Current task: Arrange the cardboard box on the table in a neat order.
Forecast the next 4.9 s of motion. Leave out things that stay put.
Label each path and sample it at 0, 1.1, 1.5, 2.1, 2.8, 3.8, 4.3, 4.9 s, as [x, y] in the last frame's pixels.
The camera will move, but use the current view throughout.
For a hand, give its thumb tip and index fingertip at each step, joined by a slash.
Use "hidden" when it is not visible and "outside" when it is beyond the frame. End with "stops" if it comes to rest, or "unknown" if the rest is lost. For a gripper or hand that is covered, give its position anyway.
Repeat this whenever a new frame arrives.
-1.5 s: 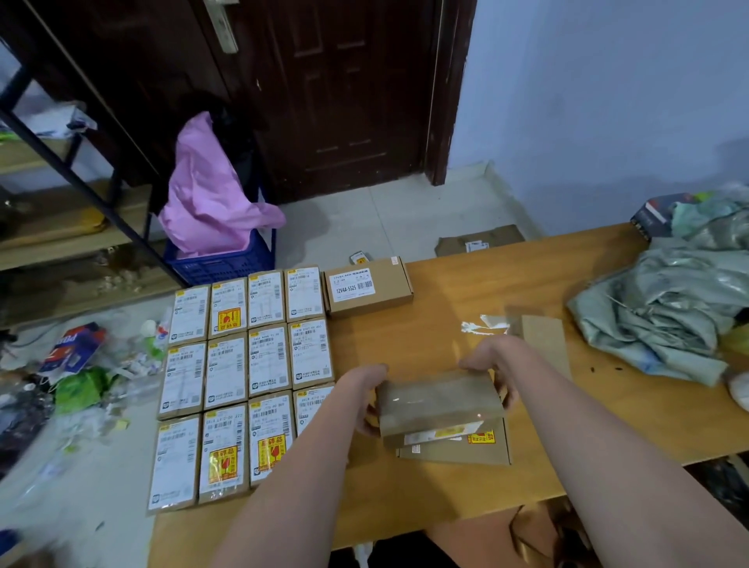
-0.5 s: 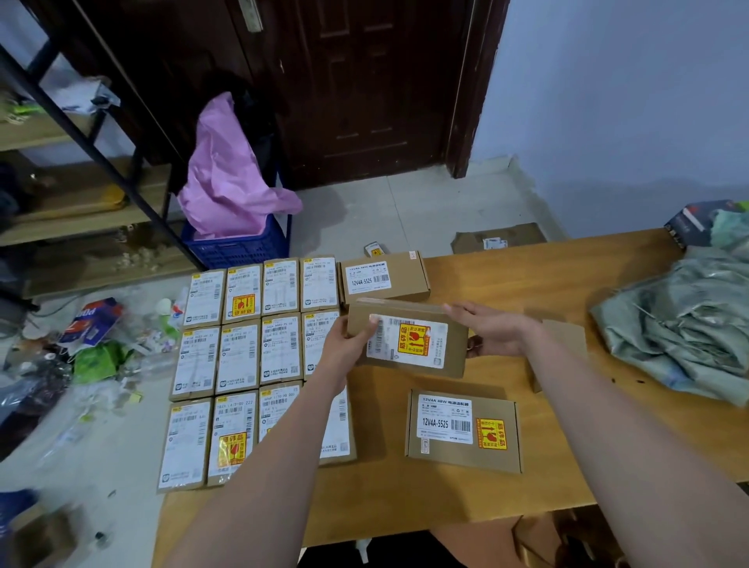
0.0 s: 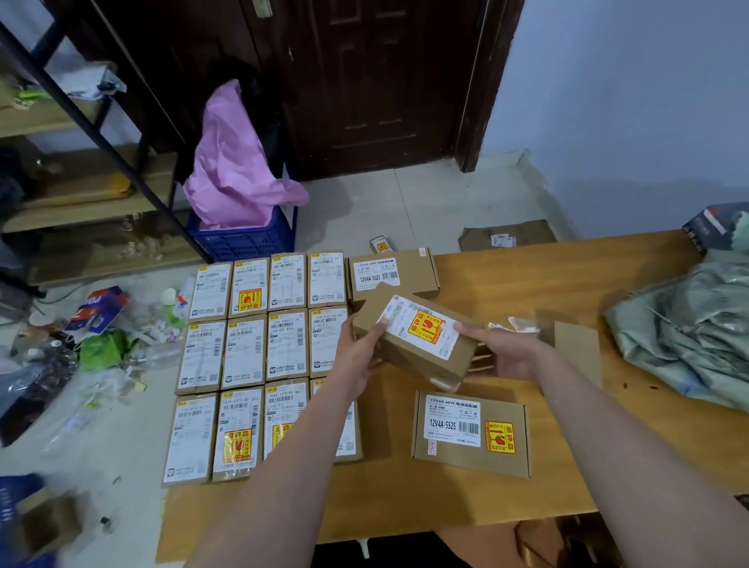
thick cardboard box with fragile sticker on its white label: [417, 335] [379, 343] stops
flat cardboard box with barcode label and yellow fragile sticker: [470, 433] [470, 433] [470, 433] [470, 433] [470, 433] [475, 427] [470, 386] [420, 335]
left hand: [389, 323]/[366, 316] [336, 375]/[337, 331] [333, 376]/[336, 332] [340, 362]/[335, 329] [339, 353]/[335, 328] [438, 437]/[427, 429] [466, 367]/[438, 347] [409, 339]/[410, 345]
right hand: [451, 332]/[452, 344] [375, 327]/[395, 324] [377, 334]/[392, 327] [386, 322]/[401, 329] [404, 321]/[423, 327] [494, 410]/[516, 409] [475, 336]/[473, 325] [454, 354]/[453, 357]

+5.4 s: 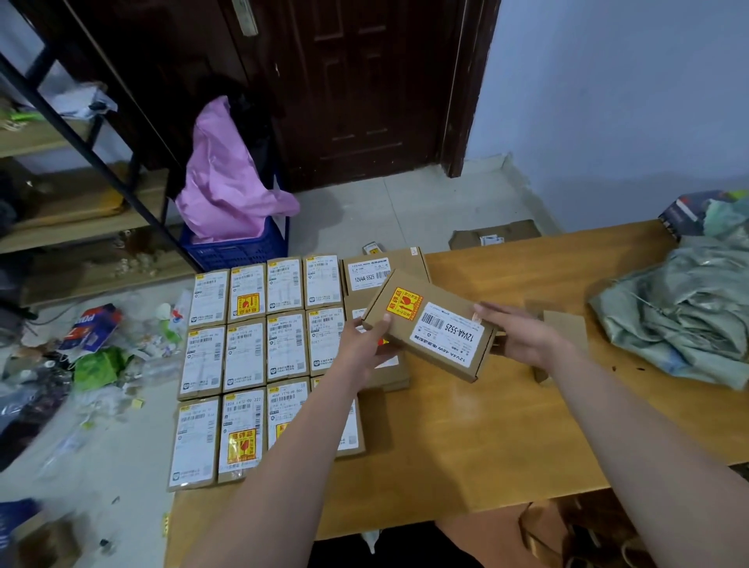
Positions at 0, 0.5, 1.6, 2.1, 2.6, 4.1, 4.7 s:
flat cardboard box with barcode label and yellow fragile sticker: [431, 324] [445, 286] [495, 267] [476, 270] [469, 267] stops
small cardboard box with white shipping label: [564, 338] [564, 338] [564, 338] [564, 338] [564, 338] [561, 338] [518, 335]
left hand: [393, 320]/[374, 320] [417, 302]/[405, 303] [415, 275]/[415, 247] [420, 284]/[421, 263] [418, 285]/[422, 265] [428, 298]/[427, 281] [405, 317]/[404, 299]
right hand: [472, 309]/[468, 311] [481, 303]/[487, 305] [532, 270]/[539, 267] [512, 281]/[519, 275] [506, 283]/[516, 275] [531, 317]/[561, 306] [488, 343]/[531, 306]

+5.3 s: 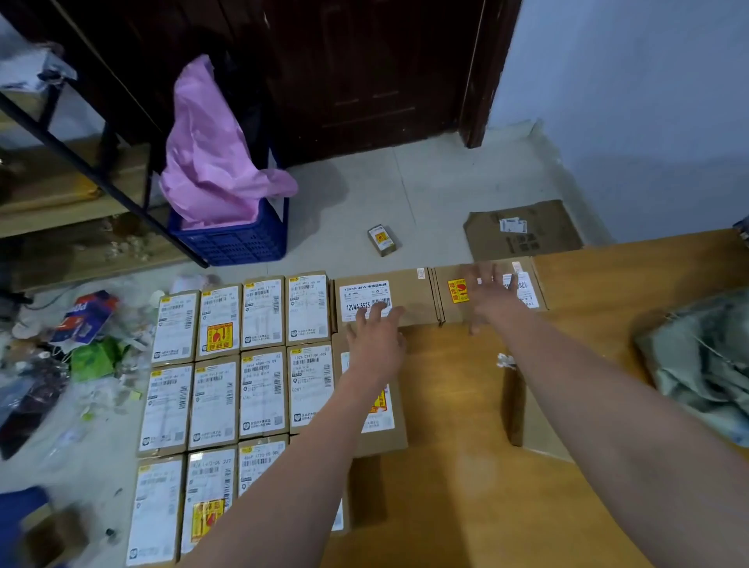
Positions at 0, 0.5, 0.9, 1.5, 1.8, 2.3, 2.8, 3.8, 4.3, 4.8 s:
thick cardboard box with fragile sticker on its white label: [373, 396] [373, 396] [376, 400] [498, 446] [519, 442] [519, 442] [519, 442] [519, 442] [519, 442] [520, 452]
flat cardboard box with barcode label and yellow fragile sticker: [488, 290] [499, 289] [512, 287] [518, 331] [487, 333] [403, 358] [396, 372] [394, 365] stops
left hand: [394, 332]/[400, 305] [387, 326]/[391, 302] [400, 360]/[377, 331] [459, 401]/[431, 376] [428, 401]/[443, 394] [363, 389]/[365, 385] [354, 395]/[351, 399] [326, 410]/[321, 370] [322, 405]/[322, 368] [386, 403]/[388, 364]
right hand: [477, 334]/[467, 264] [488, 326]/[470, 256] [484, 327]/[488, 245] [492, 369]/[496, 281] [460, 375]/[461, 285] [432, 347]/[484, 311] [441, 346]/[449, 331] [405, 359]/[439, 356] [427, 344]/[455, 329] [474, 417]/[553, 381]

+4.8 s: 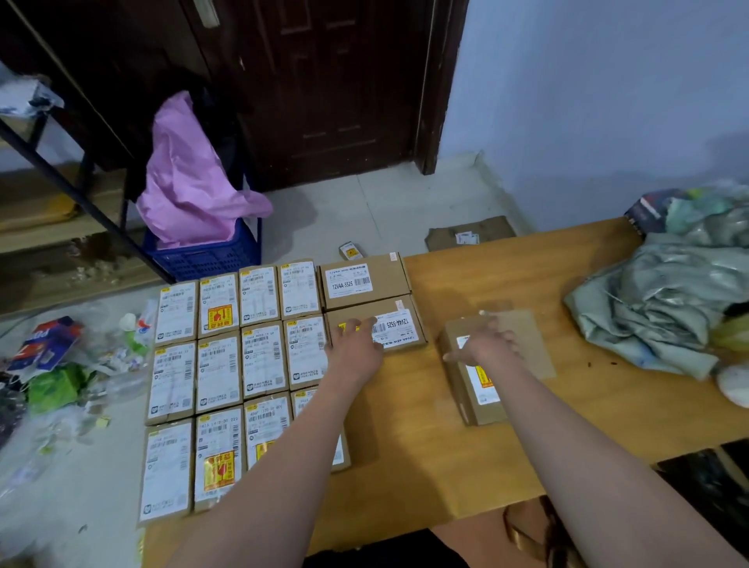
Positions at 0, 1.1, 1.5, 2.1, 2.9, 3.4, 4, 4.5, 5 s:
thick cardboard box with fragile sticker on its white label: [481, 372] [384, 441] [370, 426] [398, 428] [381, 421] stops
small cardboard box with white shipping label: [527, 343] [527, 343] [527, 343] [527, 343] [527, 343] [527, 343] [522, 345] [501, 354] [450, 348]
left hand: [374, 345]/[373, 317] [369, 421]/[346, 393] [353, 416]/[330, 385] [356, 419]/[347, 396] [314, 462]/[326, 402] [311, 461]/[326, 403] [406, 373]/[400, 343] [416, 362]/[411, 337] [422, 331]/[421, 333]
right hand: [444, 354]/[502, 321] [364, 437]/[417, 381] [384, 409]/[386, 403] [404, 424]/[402, 408] [388, 421]/[388, 413] [379, 412]/[376, 405] [487, 347]/[506, 327] [492, 382]/[518, 331] [447, 352]/[440, 348]

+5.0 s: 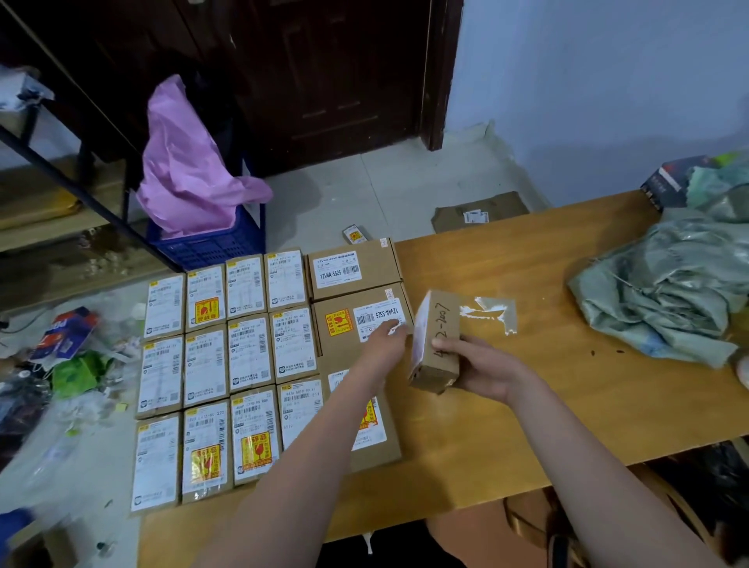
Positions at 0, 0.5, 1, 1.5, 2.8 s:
small cardboard box with white shipping label: [435, 341] [405, 350] [425, 375] [407, 378] [407, 376]
left hand: [405, 323]/[407, 325] [393, 333]/[373, 315] [356, 372]/[355, 348] [357, 392]/[352, 352] [355, 395]/[345, 348]
right hand: [428, 346]/[425, 341] [417, 348]/[410, 346] [429, 376]/[430, 374] [409, 377]/[417, 378] [400, 378]/[410, 370]

